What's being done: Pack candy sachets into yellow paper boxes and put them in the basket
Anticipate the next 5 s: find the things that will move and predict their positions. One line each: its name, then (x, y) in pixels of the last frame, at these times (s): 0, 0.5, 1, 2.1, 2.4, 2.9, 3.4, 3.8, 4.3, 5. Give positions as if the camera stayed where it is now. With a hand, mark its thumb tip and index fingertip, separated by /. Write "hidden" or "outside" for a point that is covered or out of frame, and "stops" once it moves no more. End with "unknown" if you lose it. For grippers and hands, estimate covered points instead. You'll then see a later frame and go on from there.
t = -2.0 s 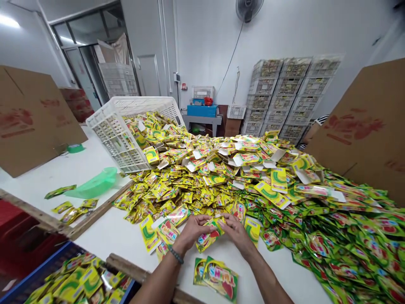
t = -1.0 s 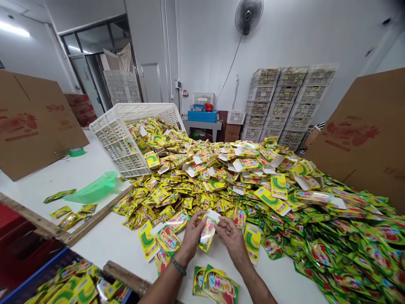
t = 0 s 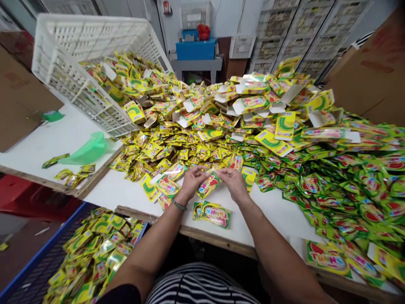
yellow paper candy box: (209, 184) (207, 184) (215, 197) (218, 217) stops
yellow paper candy box: (235, 163) (235, 163) (235, 163) (209, 180) (207, 178) (214, 189) (211, 182) (209, 187) (212, 187) (212, 184)
green candy sachet: hidden hidden hidden hidden hidden hidden hidden (255, 165) (223, 177) hidden
left hand: (213, 173)/(208, 170) (211, 172)/(207, 168) (223, 187)/(222, 180) (211, 179)/(203, 172) (209, 175)/(205, 170) (219, 189)/(218, 182) (218, 178)/(212, 171) (218, 182)/(213, 175) (221, 186)/(219, 179) (220, 179)/(218, 173)
right hand: (214, 172)/(215, 174) (215, 174)/(211, 176) (230, 163)/(226, 164) (229, 174)/(231, 167) (225, 172)/(224, 168) (218, 179)/(219, 168) (261, 180)/(267, 176) (253, 162)/(250, 160) (221, 173)/(220, 173) (220, 173)/(219, 164)

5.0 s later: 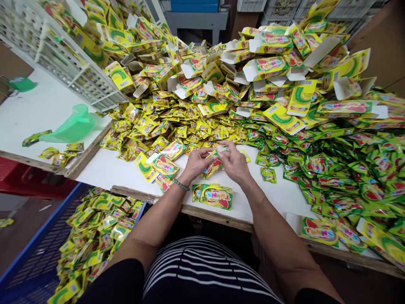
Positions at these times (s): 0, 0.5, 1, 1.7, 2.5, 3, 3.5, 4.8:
yellow paper candy box: (213, 164) (209, 157) (212, 154) (210, 159) (208, 158) (208, 159) (216, 178) hidden
yellow paper candy box: (244, 156) (244, 156) (244, 156) (244, 156) (244, 156) (244, 156) (244, 156) (211, 177)
left hand: (220, 158)/(217, 152) (212, 148)/(208, 141) (214, 151)/(210, 144) (214, 152)/(208, 147) (210, 148)/(207, 146) (210, 149)/(208, 147) (228, 167)/(223, 161) unknown
right hand: (220, 152)/(219, 143) (215, 150)/(215, 147) (218, 149)/(219, 140) (217, 150)/(219, 150) (221, 152)/(218, 154) (218, 153)/(210, 153) (246, 137)/(236, 141) (211, 180)/(214, 165)

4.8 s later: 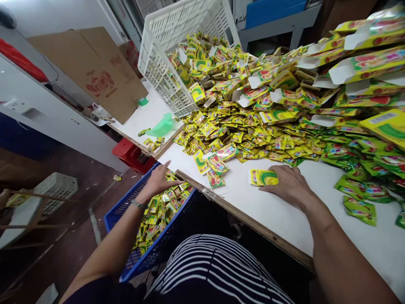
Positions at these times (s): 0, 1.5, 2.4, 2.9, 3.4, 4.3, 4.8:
yellow paper candy box: (264, 177) (278, 166) hidden hidden (273, 160) (269, 168) (266, 163)
green candy sachet: hidden (312, 154) hidden hidden (296, 152) hidden hidden
right hand: (261, 185)/(268, 172) (315, 146)/(314, 154) (279, 150)/(281, 149) unknown

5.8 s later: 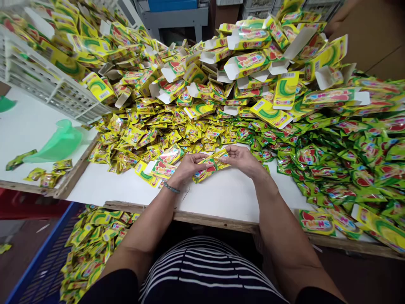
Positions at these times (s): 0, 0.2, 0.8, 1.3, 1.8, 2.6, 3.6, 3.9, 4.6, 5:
yellow paper candy box: (205, 169) (206, 168) (204, 167) (204, 166) (205, 166) (204, 159) (202, 164) (205, 164) (203, 168) (211, 203)
left hand: (214, 168)/(213, 161) (214, 167)/(212, 158) (211, 164)/(208, 157) (210, 162)/(207, 155) (211, 163)/(208, 157) (208, 154)/(202, 147) (206, 153)/(199, 149) (208, 156)/(205, 150) (207, 155)/(202, 147) (224, 195)/(226, 186)
right hand: (217, 159)/(217, 155) (214, 155)/(217, 154) (211, 157)/(217, 155) (214, 155)/(219, 151) (212, 156)/(217, 150) (216, 150)/(219, 144) (208, 156)/(208, 154) (212, 154)/(212, 153) (209, 155)/(204, 155) (228, 145)/(224, 143)

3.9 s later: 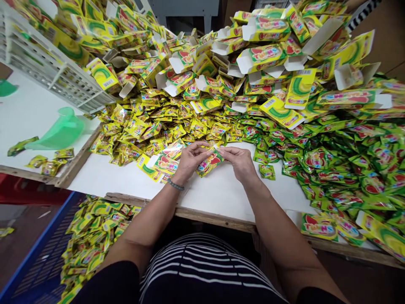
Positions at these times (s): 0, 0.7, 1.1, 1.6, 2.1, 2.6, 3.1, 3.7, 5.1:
yellow paper candy box: (209, 161) (208, 165) (213, 201) stops
bunch of yellow candy sachets: hidden hidden hidden (222, 147) (217, 157) (210, 158) (212, 163) (212, 168) hidden
green candy sachet: (267, 171) (267, 171) (267, 171) (267, 171) (267, 171) (254, 170) (239, 169) (215, 164) hidden
left hand: (213, 153)/(210, 146) (212, 152)/(208, 144) (227, 194)/(230, 185) (209, 166)/(206, 164) (222, 154)/(214, 154) (217, 153)/(209, 151) (214, 158)/(210, 157) (216, 160)/(210, 161) (187, 156)/(183, 140)
right hand: (217, 151)/(217, 150) (214, 152)/(209, 152) (233, 143)/(230, 140) (227, 151)/(223, 150) (221, 155)/(220, 157) (249, 155)/(247, 152) (236, 164)/(245, 162) (215, 162)/(219, 161) unknown

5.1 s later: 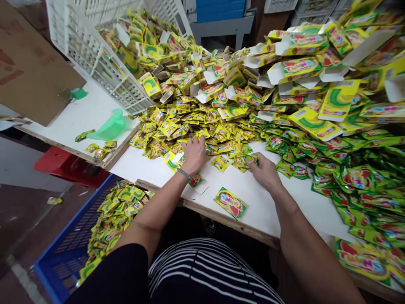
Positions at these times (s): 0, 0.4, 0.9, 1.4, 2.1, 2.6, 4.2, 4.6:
yellow paper candy box: hidden (226, 144) (228, 153) (233, 165) (233, 168) (233, 159) (231, 172) (233, 199)
bunch of yellow candy sachets: hidden (252, 150) (253, 157) (253, 159) hidden hidden hidden hidden
green candy sachet: hidden (267, 150) (267, 153) (260, 156) hidden hidden hidden hidden
left hand: (209, 155)/(207, 140) (225, 134)/(218, 138) (227, 149)/(222, 147) (238, 171)/(238, 163) (240, 169)/(239, 163) (237, 156)/(235, 152) unknown

